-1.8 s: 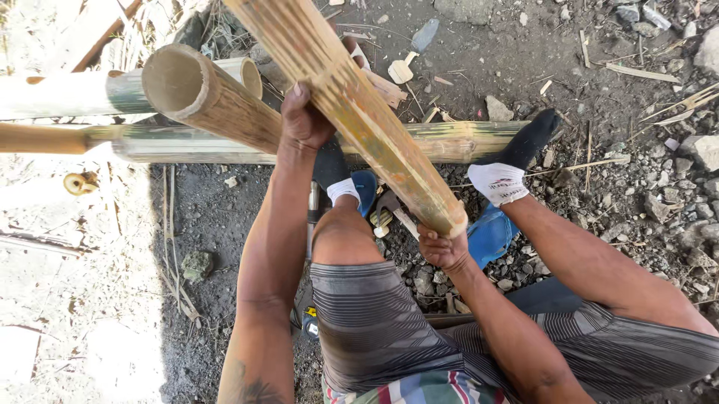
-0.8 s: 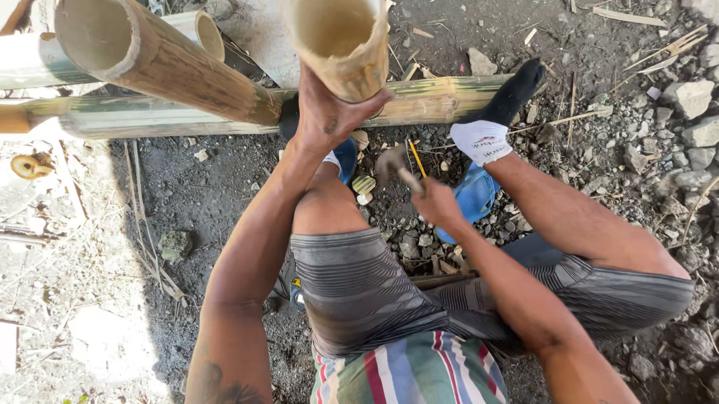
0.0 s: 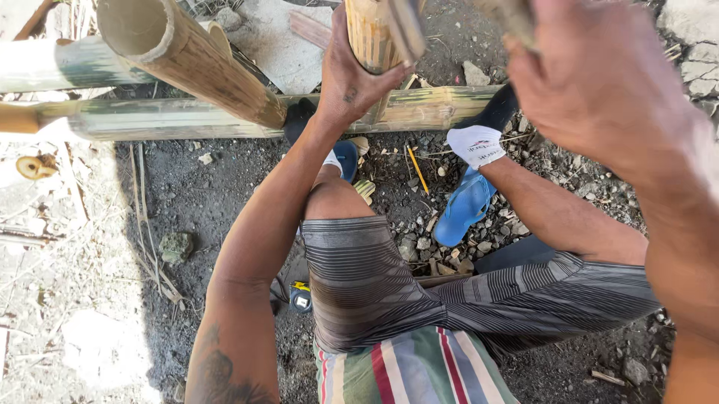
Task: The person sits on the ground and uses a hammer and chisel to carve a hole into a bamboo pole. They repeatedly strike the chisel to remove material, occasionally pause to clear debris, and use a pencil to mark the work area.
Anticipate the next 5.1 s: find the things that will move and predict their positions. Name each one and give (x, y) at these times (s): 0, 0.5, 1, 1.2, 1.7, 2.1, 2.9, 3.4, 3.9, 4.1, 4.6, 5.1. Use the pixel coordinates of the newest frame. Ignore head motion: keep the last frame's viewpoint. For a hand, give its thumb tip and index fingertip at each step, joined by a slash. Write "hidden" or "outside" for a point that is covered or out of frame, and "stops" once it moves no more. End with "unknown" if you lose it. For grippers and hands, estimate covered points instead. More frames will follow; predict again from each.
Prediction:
short yellow bamboo post: (374, 45) (386, 39) (397, 52) (400, 43) (395, 45) (394, 62) (392, 52) (406, 68) (406, 68) (406, 68) (379, 82) (233, 82)
long green bamboo pole with holes: (270, 117) (270, 117) (270, 117) (270, 117) (270, 117) (270, 117) (270, 117) (270, 117) (270, 117) (270, 117) (395, 118) (330, 123)
claw hammer: (500, 17) (535, 17) (491, 25) outside (565, 44) (477, 34) (572, 26) (530, 90) (556, 119) (567, 130) (566, 169) (562, 181)
left hand: (411, 68)/(367, 3) (415, 66)/outside (429, 50)/outside (429, 54)/outside (425, 59)/outside (424, 67)/outside (418, 65)/(398, 4) (307, 163)/(289, 154) (317, 144)/(312, 136) (453, 155)/(477, 139) (362, 95)/(368, 68) (307, 147)/(303, 139)
right hand: (528, 39)/(537, 1) (543, 39)/(562, 5) (500, 57)/(511, 21) (597, 2)/outside (581, 24)/outside (487, 75)/(501, 44) (565, 29)/outside (525, 98)/(526, 71) (577, 115)/(580, 112) (593, 131)/(591, 136) (626, 184)/(608, 179) (613, 204)/(594, 196)

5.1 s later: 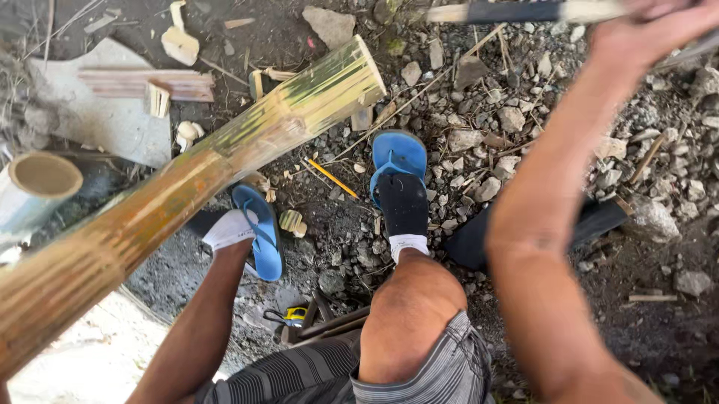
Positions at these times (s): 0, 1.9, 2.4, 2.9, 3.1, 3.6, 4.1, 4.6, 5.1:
short yellow bamboo post: (95, 258) (83, 264) (85, 274) stops
long green bamboo pole with holes: (253, 135) (238, 146) (230, 152) (225, 154) (218, 151) (223, 154) (220, 160) (229, 146) (223, 163)
claw hammer: (573, 11) (511, 45) (505, 49) (484, 38) (361, 75) (434, 67) (362, 87) (365, 66) (544, 34)
left hand: (218, 227)/(211, 219) (238, 218)/(235, 223) (231, 218)/(228, 224) (227, 219)/(226, 225) (226, 216)/(224, 221) (220, 214)/(219, 219) (220, 216)/(220, 220) (228, 212)/(227, 217) (226, 212)/(224, 218)
right hand: outside/(649, 1) outside/(544, 9) (586, 19)/(562, 17) outside/(546, 13) (413, 20)/(408, 45) (502, 27)/(495, 26) (394, 29)/(388, 53) (403, 15)/(394, 26) (645, 2)/(604, 29)

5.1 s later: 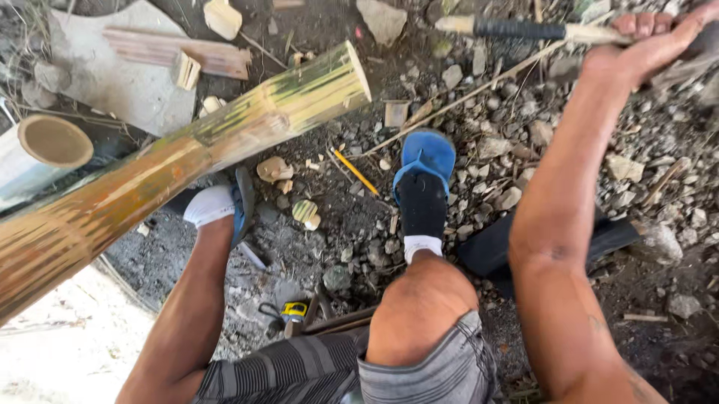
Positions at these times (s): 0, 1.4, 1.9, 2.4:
long green bamboo pole with holes: (230, 129) hidden hidden (244, 165)
claw hammer: (584, 34) outside (495, 107) (499, 92)
right hand: (701, 12)/(651, 37) outside (437, 87)/(445, 73) (461, 153)/(460, 144)

